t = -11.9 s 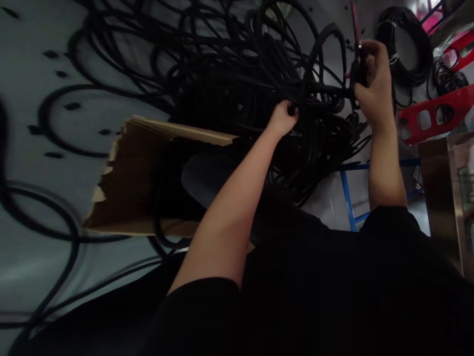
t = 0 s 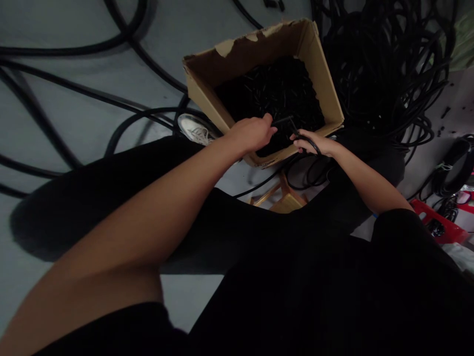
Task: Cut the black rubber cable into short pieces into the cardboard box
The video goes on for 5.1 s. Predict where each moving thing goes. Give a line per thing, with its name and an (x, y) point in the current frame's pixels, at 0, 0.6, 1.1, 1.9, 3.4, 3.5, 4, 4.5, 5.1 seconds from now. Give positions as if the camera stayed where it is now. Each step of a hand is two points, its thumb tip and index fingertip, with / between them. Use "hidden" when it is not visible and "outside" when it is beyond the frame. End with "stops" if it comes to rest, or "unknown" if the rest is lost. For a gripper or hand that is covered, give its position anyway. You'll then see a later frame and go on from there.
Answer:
black-handled scissors: (302, 137) (297, 129) (296, 134) (295, 141) (297, 137) (297, 137) (298, 135) (298, 141) (294, 139)
long black rubber cable: (278, 123) (280, 122) (279, 123) (281, 131) (280, 133) (280, 133) (277, 130) (274, 131) (282, 133)
left hand: (274, 130)/(267, 124) (277, 130)/(277, 123) (275, 130)/(272, 125) (281, 137)/(282, 139) (277, 142)/(274, 137) (277, 141)/(274, 137) (273, 138)/(271, 134) (269, 137)/(264, 133) (283, 141)/(277, 135)
right hand: (292, 143)/(291, 140) (279, 134)/(288, 133) (286, 139)/(291, 139) (286, 149)/(285, 143) (284, 147)/(287, 141) (283, 146)/(287, 141) (286, 140)/(291, 140) (288, 145)/(293, 145) (280, 147)/(285, 142)

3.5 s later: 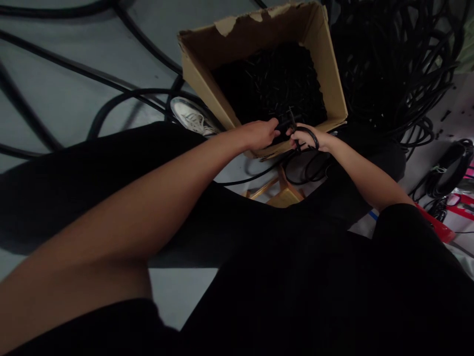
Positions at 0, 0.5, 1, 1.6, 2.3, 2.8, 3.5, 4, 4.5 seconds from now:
black-handled scissors: (299, 131) (300, 128) (300, 135) (296, 132) (299, 130) (300, 124) (320, 104) (315, 122) (314, 122)
long black rubber cable: (281, 126) (278, 122) (276, 123) (283, 126) (283, 122) (284, 123) (285, 109) (279, 107) (280, 114)
left hand: (278, 134)/(275, 130) (274, 130)/(272, 126) (270, 129)/(265, 124) (284, 134)/(278, 127) (282, 130)/(277, 124) (286, 135)/(281, 128) (281, 119)/(275, 117) (272, 116)/(268, 115) (274, 122)/(272, 120)
right hand: (285, 139)/(289, 134) (287, 133)/(293, 133) (289, 139)/(295, 139) (281, 139)/(287, 135) (281, 134)/(292, 135) (277, 128)/(290, 127) (307, 96)/(307, 96) (297, 125)/(304, 123) (295, 127)/(305, 127)

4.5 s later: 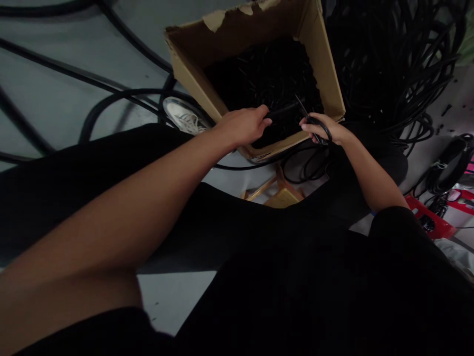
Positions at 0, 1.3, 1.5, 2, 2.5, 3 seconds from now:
black-handled scissors: (310, 120) (310, 129) (309, 131) (304, 139) (298, 134) (300, 132)
left hand: (269, 121)/(267, 119) (276, 130)/(270, 127) (277, 131)/(272, 127) (260, 124)/(261, 120) (282, 126)/(268, 130) (279, 133)/(274, 127)
right hand: (291, 125)/(301, 125) (295, 136)/(305, 134) (298, 138)/(305, 137) (296, 147)/(301, 145) (290, 143)/(290, 136) (288, 139)/(293, 134)

